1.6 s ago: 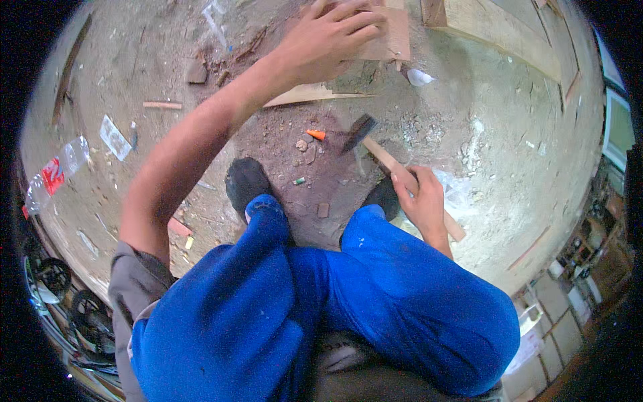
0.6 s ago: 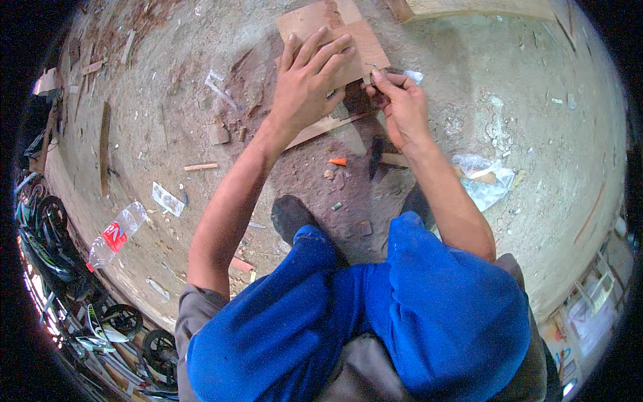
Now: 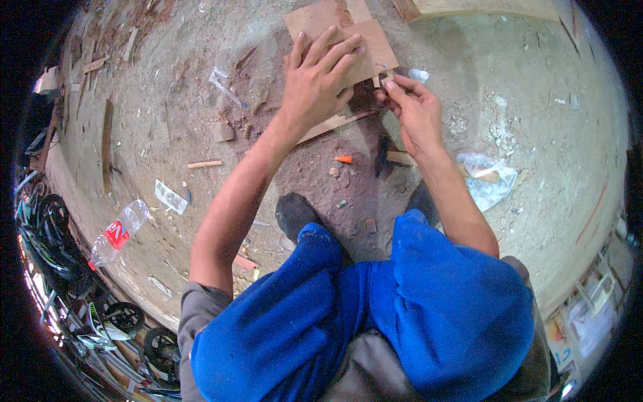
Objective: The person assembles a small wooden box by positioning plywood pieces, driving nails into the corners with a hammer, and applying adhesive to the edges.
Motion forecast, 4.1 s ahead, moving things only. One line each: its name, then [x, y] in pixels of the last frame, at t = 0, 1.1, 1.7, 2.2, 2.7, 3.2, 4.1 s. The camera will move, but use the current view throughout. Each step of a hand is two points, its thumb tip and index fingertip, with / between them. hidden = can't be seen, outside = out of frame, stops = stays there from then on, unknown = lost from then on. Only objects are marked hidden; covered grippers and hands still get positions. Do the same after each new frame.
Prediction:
right hand: [388, 80]/[385, 80] [380, 76]/[368, 84] [387, 75]/[384, 78] [385, 74]/[380, 78] [383, 72]/[377, 74] [383, 71]/[379, 83] [374, 100]/[375, 101]

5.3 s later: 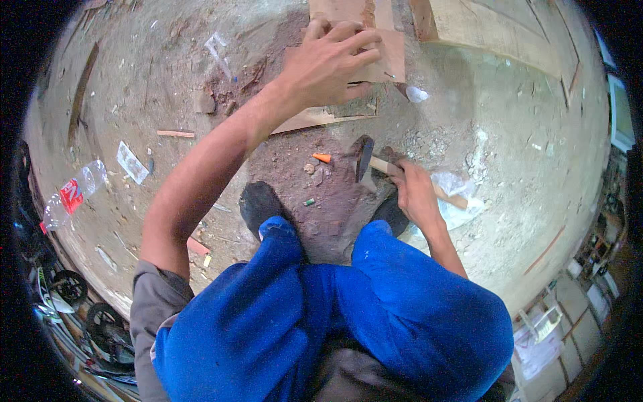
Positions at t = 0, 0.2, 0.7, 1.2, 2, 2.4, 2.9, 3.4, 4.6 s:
hammer with wooden handle: [390, 169] [418, 163] [431, 132] [472, 158] [415, 118] [480, 129] [414, 112] [441, 144] [399, 173]
small plywood box: [357, 46] [353, 47] [347, 49] [358, 49] [347, 58] [358, 60] [344, 59] [360, 40] outside
left hand: [364, 85]/[374, 57] [362, 83]/[376, 55] [363, 83]/[374, 58] [366, 85]/[381, 60] [357, 82]/[376, 55] [357, 78]/[375, 50] [353, 74]/[371, 43] [348, 71]/[366, 48] [193, 12]/[217, 2]
right hand: [400, 179]/[402, 164] [419, 177]/[418, 166] [423, 147]/[430, 132] [421, 148]/[426, 146] [414, 132]/[425, 136] [437, 137]/[434, 147] [418, 127]/[426, 131] [427, 154]/[433, 164] [400, 190]/[410, 181]

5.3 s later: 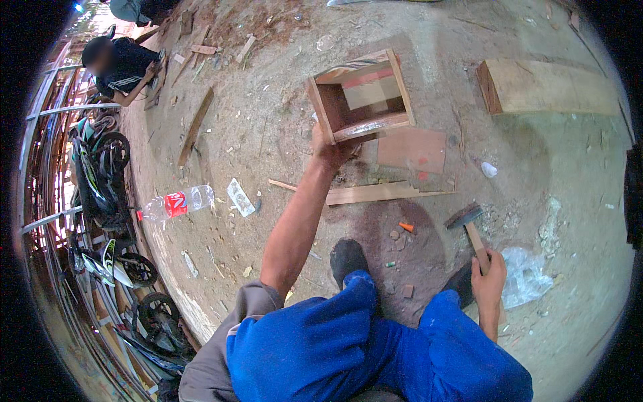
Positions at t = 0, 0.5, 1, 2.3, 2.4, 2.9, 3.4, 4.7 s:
hammer with wooden handle: [475, 241] [475, 243] [477, 243] [469, 229] [471, 231] [475, 235] [471, 233] [482, 254]
small plywood box: [362, 98] [382, 111] [409, 131] [421, 174] [424, 174] [448, 148] [450, 141] [450, 141]
left hand: [328, 103]/[349, 93] [334, 109]/[354, 105] [381, 124]/[388, 103] [397, 183]/[392, 180] [401, 184]/[394, 174] [417, 151]/[418, 147] [344, 178]/[344, 169] [272, 198]/[270, 191]
right hand: [477, 261]/[487, 252] [477, 261]/[486, 252] [478, 259]/[487, 248] [468, 230]/[479, 214] [470, 232]/[483, 215] [469, 242]/[485, 227] [465, 229]/[471, 224] [527, 298]/[529, 293]

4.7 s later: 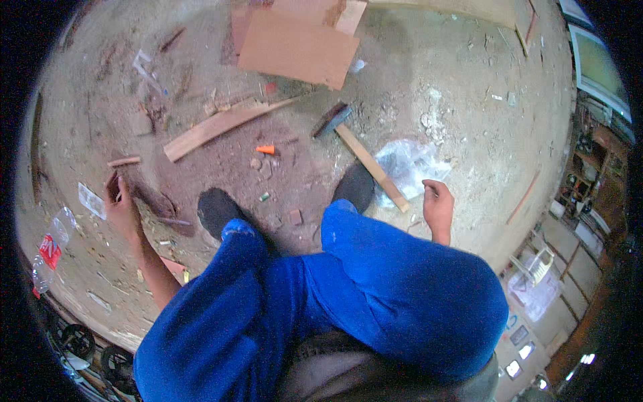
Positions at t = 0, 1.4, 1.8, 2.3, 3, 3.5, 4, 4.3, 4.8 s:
hammer with wooden handle: [364, 158] [364, 158] [364, 158] [364, 158] [351, 136] [355, 139] [381, 135] [365, 106] [330, 71]
small metal nail: hidden hidden hidden [314, 144] [248, 53] [261, 51] [262, 54] [271, 52] [273, 55]
left hand: [118, 178]/[114, 172] [177, 55]/[177, 42] [174, 65]/[172, 46] [300, 155]/[304, 137] [248, 60]/[245, 48] [257, 58]/[256, 49] [257, 58]/[257, 48] [264, 59]/[260, 51] [265, 59]/[259, 57]
right hand: [428, 186]/[428, 181] [379, 161]/[381, 158] [441, 170]/[442, 164] [320, 153]/[332, 143] [366, 144]/[372, 134] [360, 158]/[370, 146] [374, 151]/[375, 151] [367, 126]/[368, 131] [334, 100]/[340, 101]

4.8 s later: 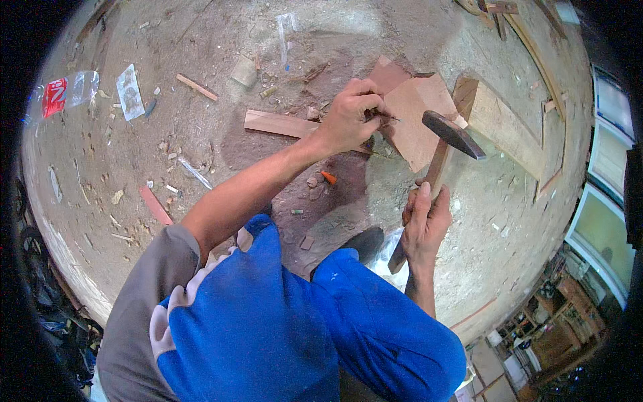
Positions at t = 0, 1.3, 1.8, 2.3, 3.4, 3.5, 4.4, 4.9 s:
hammer with wooden handle: [436, 169] [465, 132] [511, 124] [467, 130] [454, 121] [454, 122] [363, 199] [360, 220]
small plywood box: [417, 119] [434, 109] [448, 116] [422, 133] [411, 140] [411, 141] [376, 167] [371, 167]
small metal nail: [392, 119] [431, 70] [460, 54] [423, 79] [422, 83] [422, 83] [333, 182] [333, 183]
left hand: [383, 117]/[382, 112] [430, 84]/[425, 79] [461, 67]/[455, 71] [425, 89]/[421, 89] [423, 93]/[411, 90] [422, 94]/[411, 91] [325, 181]/[330, 175] [318, 183]/[329, 178]
right hand: [419, 185]/[416, 186] [440, 143]/[452, 136] [479, 141]/[486, 133] [450, 146]/[455, 143] [437, 150]/[445, 152] [435, 152]/[444, 154] [361, 211]/[377, 196] [355, 240]/[360, 224]

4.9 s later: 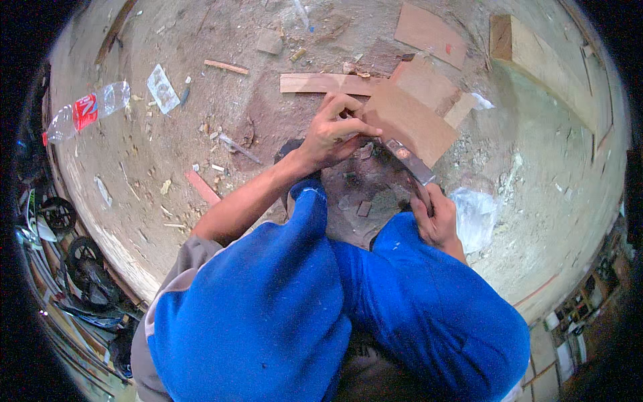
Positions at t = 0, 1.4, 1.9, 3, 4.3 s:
hammer with wooden handle: [418, 181] [398, 198] [453, 174] [459, 150] [507, 122]
small plywood box: [417, 113] [417, 113] [417, 113] [429, 93] [451, 74]
small metal nail: [381, 137] [380, 135] hidden hidden [434, 53]
left hand: [366, 140]/[376, 131] [368, 137]/[376, 131] [343, 168]/[336, 121] [384, 115]/[389, 105] [423, 59]/[421, 50]
right hand: [413, 200]/[416, 180] [405, 210]/[412, 195] [439, 192]/[443, 183] [440, 154]/[454, 149] [493, 125]/[495, 124]

